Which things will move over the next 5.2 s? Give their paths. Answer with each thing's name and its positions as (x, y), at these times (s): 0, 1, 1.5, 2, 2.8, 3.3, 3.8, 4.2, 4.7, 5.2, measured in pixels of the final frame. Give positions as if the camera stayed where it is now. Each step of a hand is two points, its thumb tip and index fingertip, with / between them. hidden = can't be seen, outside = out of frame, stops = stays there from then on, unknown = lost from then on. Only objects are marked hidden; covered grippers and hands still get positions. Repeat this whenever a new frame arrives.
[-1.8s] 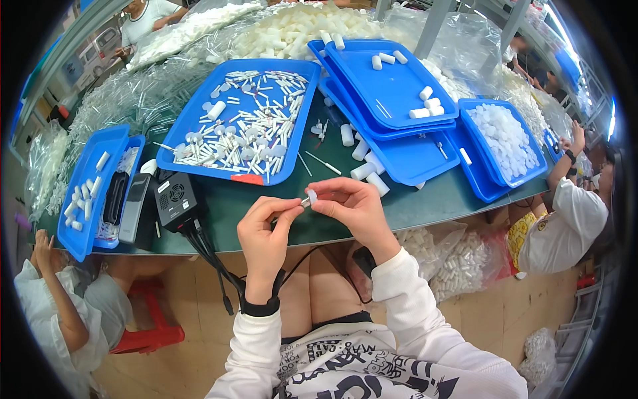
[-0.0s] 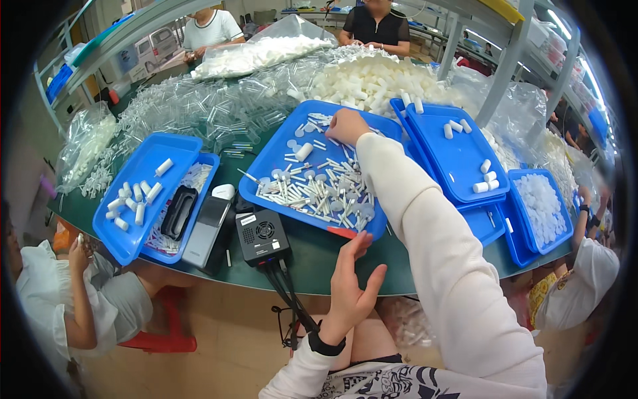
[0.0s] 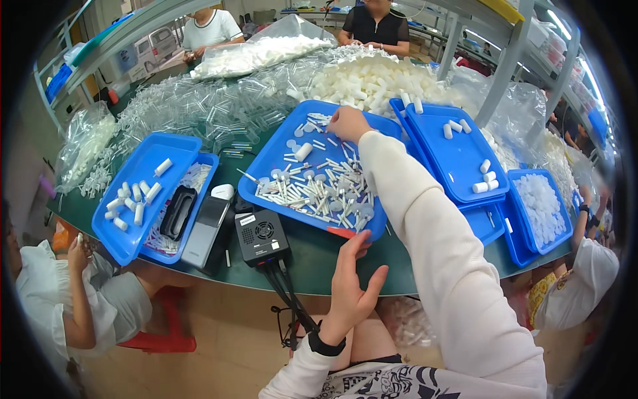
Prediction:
translucent round plastic cap: hidden (404, 232) (408, 243) (420, 236) (408, 252) (404, 253) (398, 255) stops
thin white stick with red wire: hidden (390, 254) (375, 255) (390, 266) hidden hidden hidden hidden hidden hidden
left hand: (383, 266)/(366, 231) (347, 261)/(364, 240) (373, 251)/(373, 251) (387, 270)/(395, 253) (393, 258)/(393, 258) (391, 256)/(390, 258) (388, 259)/(389, 260) (388, 261)/(387, 264) stops
right hand: (334, 126)/(338, 122) (381, 231)/(385, 239) (414, 241)/(398, 229) (425, 237)/(416, 221) (405, 262)/(408, 244) (400, 263)/(404, 246) (399, 266)/(399, 247) stops

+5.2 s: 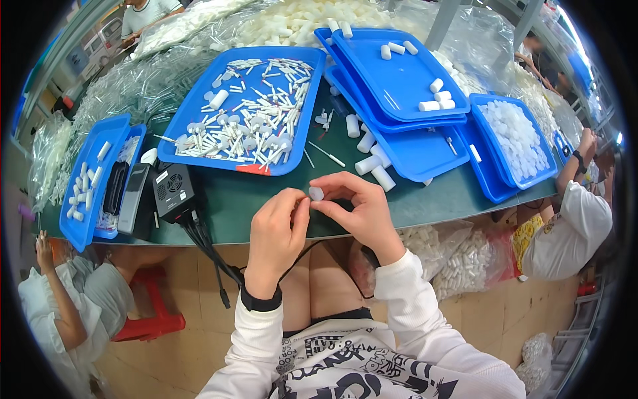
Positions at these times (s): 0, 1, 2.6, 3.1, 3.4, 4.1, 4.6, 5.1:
left hand: (304, 201)/(302, 199) (295, 205)/(308, 193) (294, 208)/(302, 201) (294, 211)/(303, 204) (305, 208)/(301, 189) (313, 204)/(307, 184) (312, 205)/(305, 188) (310, 205)/(304, 189)
right hand: (318, 204)/(315, 182) (317, 206)/(318, 183) (319, 209)/(317, 192) (317, 211)/(315, 195) (323, 207)/(324, 185) (287, 68)/(291, 64) (290, 74)/(293, 69) (274, 79)/(271, 77)

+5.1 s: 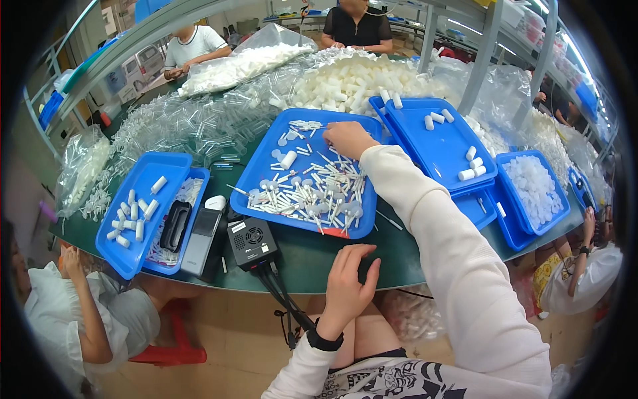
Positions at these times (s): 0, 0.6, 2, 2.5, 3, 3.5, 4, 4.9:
thin white stick with red wire: hidden (355, 239) hidden hidden (352, 267) (352, 267) (358, 263) (368, 256)
translucent round plastic cap: hidden hidden hidden (385, 238) (381, 246) (377, 249) (373, 255) (375, 250)
left hand: (375, 261)/(372, 248) (335, 249)/(356, 241) (360, 255)/(367, 257) (360, 254)/(363, 251) (366, 257)/(370, 257) (366, 257)/(369, 255) (360, 260)/(365, 256) (359, 257)/(365, 250)
right hand: (333, 142)/(330, 140) (358, 246)/(357, 238) (307, 146)/(311, 139) (390, 245)/(385, 229) (385, 250)/(384, 243) (382, 256)/(374, 242) (377, 262)/(371, 248) (380, 256)/(374, 242)

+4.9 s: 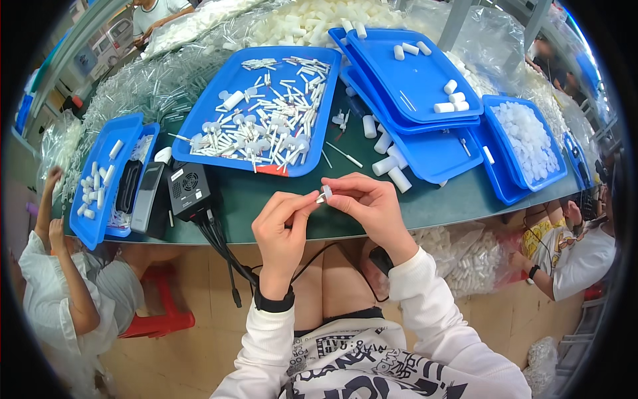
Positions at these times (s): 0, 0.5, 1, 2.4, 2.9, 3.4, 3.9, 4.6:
translucent round plastic cap: (327, 193) (324, 201) (340, 187) hidden hidden hidden hidden hidden
thin white stick with red wire: hidden hidden hidden hidden (306, 210) (314, 193) (307, 202) (317, 200)
left hand: (310, 201)/(313, 193) (306, 208)/(314, 199) (318, 215)/(314, 188) (322, 204)/(318, 195) (280, 197)/(305, 187) (312, 191)/(318, 189) (321, 193)/(322, 191) (320, 196)/(322, 191)
right hand: (333, 199)/(326, 183) (330, 208)/(324, 194) (341, 191)/(343, 181) (273, 80)/(272, 81) (322, 198)/(320, 197) (341, 180)/(331, 167) (337, 192)/(334, 170) (335, 200)/(331, 180)

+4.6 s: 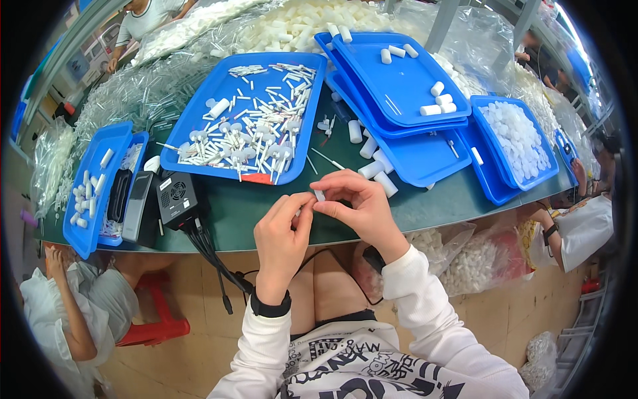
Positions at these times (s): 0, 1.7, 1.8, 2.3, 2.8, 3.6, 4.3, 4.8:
left hand: (305, 202)/(307, 197) (299, 210)/(301, 207) (304, 213)/(305, 206) (290, 202)/(282, 181) (298, 205)/(282, 178) (297, 203)/(281, 177) (295, 205)/(281, 179) (292, 201)/(284, 188)
right hand: (321, 206)/(315, 186) (317, 211)/(314, 198) (320, 210)/(317, 196) (241, 117)/(251, 109) (215, 93)/(225, 84) (260, 80)/(257, 71) (270, 72)/(277, 78) (275, 82)/(282, 80)

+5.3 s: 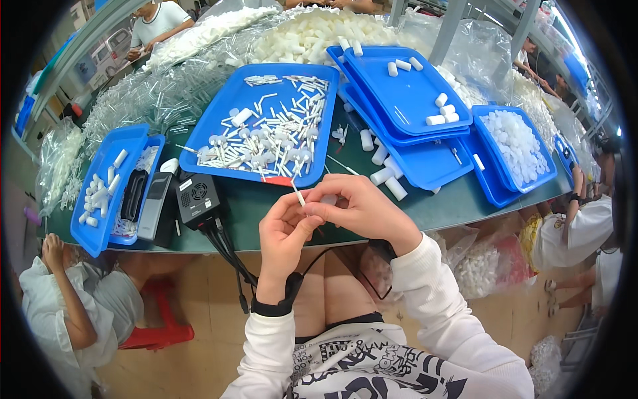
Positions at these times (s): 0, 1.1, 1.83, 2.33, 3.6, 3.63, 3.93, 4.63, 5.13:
thin white stick with red wire: (299, 197) (320, 217) (314, 219) hidden (322, 211) (322, 210) (324, 213) stops
translucent round plastic cap: (329, 199) (344, 187) (337, 196) (334, 200) (334, 207) (335, 206) (334, 207) stops
left hand: (316, 212)/(311, 191) (333, 213)/(329, 203) (327, 208)/(333, 207) (324, 204)/(327, 215) (319, 214)/(318, 200) (318, 213)/(316, 200) (317, 216)/(317, 212) (317, 219)/(319, 216) (320, 217)/(322, 213)
right hand: (313, 207)/(310, 202) (348, 195)/(344, 175) (343, 203)/(338, 185) (341, 208)/(336, 188) (339, 216)/(335, 195) (340, 215)/(335, 194) (338, 215)/(333, 199) (338, 220)/(333, 208) (337, 219)/(333, 206)

